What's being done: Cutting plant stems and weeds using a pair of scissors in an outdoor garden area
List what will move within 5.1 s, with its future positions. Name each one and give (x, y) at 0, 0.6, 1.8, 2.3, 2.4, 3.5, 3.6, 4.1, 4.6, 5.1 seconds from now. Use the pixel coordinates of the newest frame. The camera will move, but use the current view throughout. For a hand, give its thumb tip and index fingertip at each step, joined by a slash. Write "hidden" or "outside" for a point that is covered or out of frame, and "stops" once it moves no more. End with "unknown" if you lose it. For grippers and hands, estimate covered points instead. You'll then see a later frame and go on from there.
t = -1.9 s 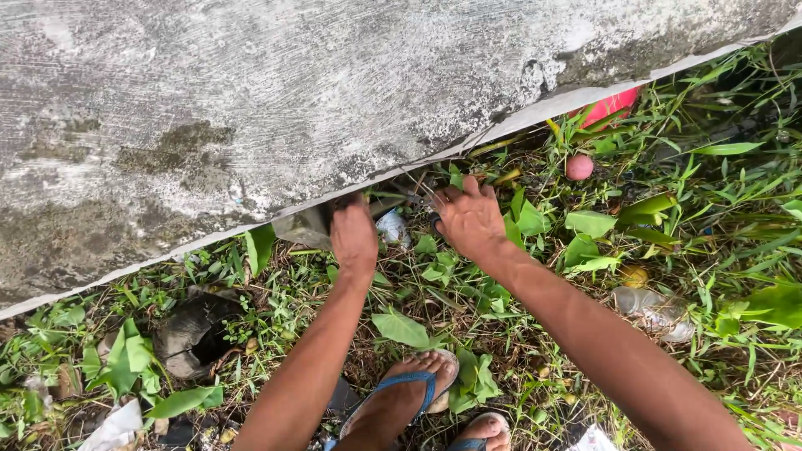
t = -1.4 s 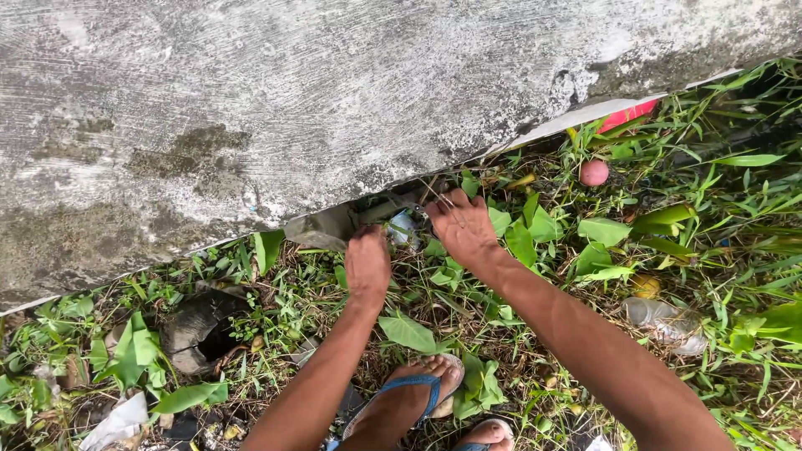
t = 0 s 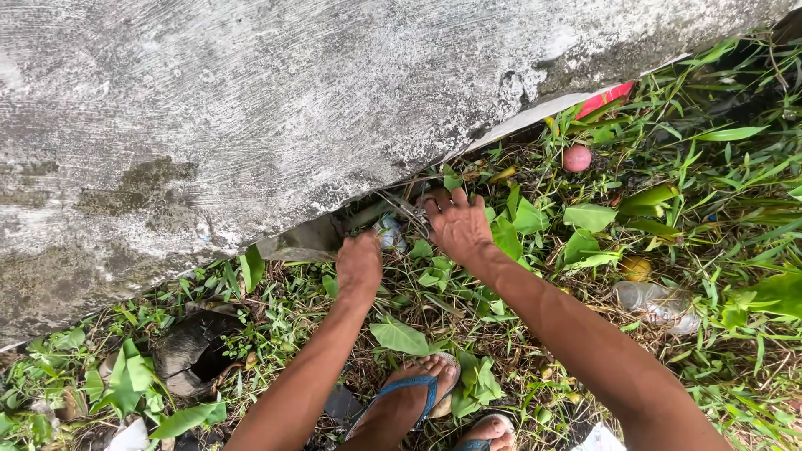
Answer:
black-handled metal scissors: (415, 215) (416, 191) (525, 232) (626, 260) (623, 236) hidden hidden (583, 181) (560, 164) (569, 152)
yellow-green plant stem: (551, 124) (551, 124) (551, 124) (551, 124) (551, 124) (556, 127) (553, 133) (550, 145) (563, 148) (563, 148)
left hand: (372, 250)/(378, 245) (361, 235)/(364, 242) (466, 243)/(470, 217) (530, 226)/(526, 219) (534, 195)/(529, 191) (530, 136)/(530, 130) (533, 140)/(531, 134) (518, 148)/(524, 124) (540, 165)/(542, 135) (546, 169)/(543, 142)
right hand: (439, 238)/(436, 210) (434, 219)/(435, 215) (526, 250)/(538, 237) (623, 277)/(641, 271) (614, 249)/(635, 232) (580, 185)/(588, 174) (577, 178)/(579, 164) (573, 191)/(592, 197) (564, 162)/(571, 167) (586, 149)/(593, 156)

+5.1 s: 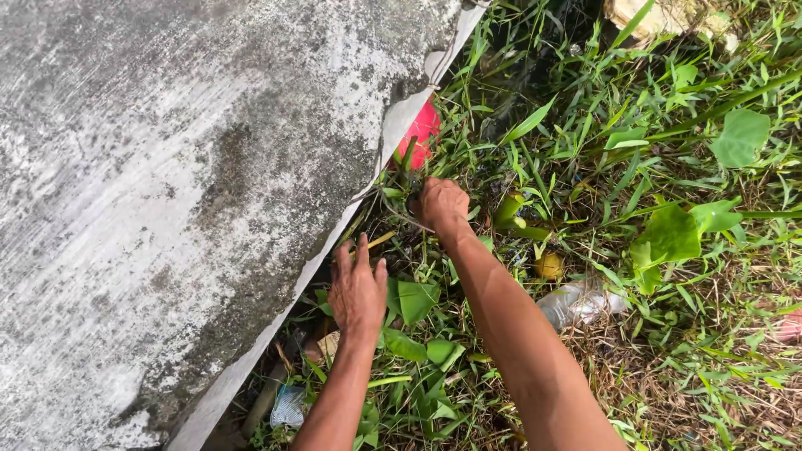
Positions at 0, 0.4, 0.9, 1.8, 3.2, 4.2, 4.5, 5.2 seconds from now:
black-handled metal scissors: (415, 203) (413, 207) (420, 216) (420, 231) (478, 266) (591, 333) (552, 290) (550, 279)
left hand: (382, 262)/(364, 237) (388, 257)/(370, 231) (387, 261)/(369, 237) (369, 248)/(356, 225) (396, 260)/(389, 235) (459, 282)/(460, 257) (480, 257)/(476, 251) (534, 256)/(533, 256)
right hand: (425, 194)/(437, 192) (411, 230)/(423, 204) (415, 217)/(431, 208) (419, 247)/(440, 236) (470, 279)/(501, 268) (583, 339)/(620, 352) (543, 304)/(580, 300) (547, 299)/(556, 287)

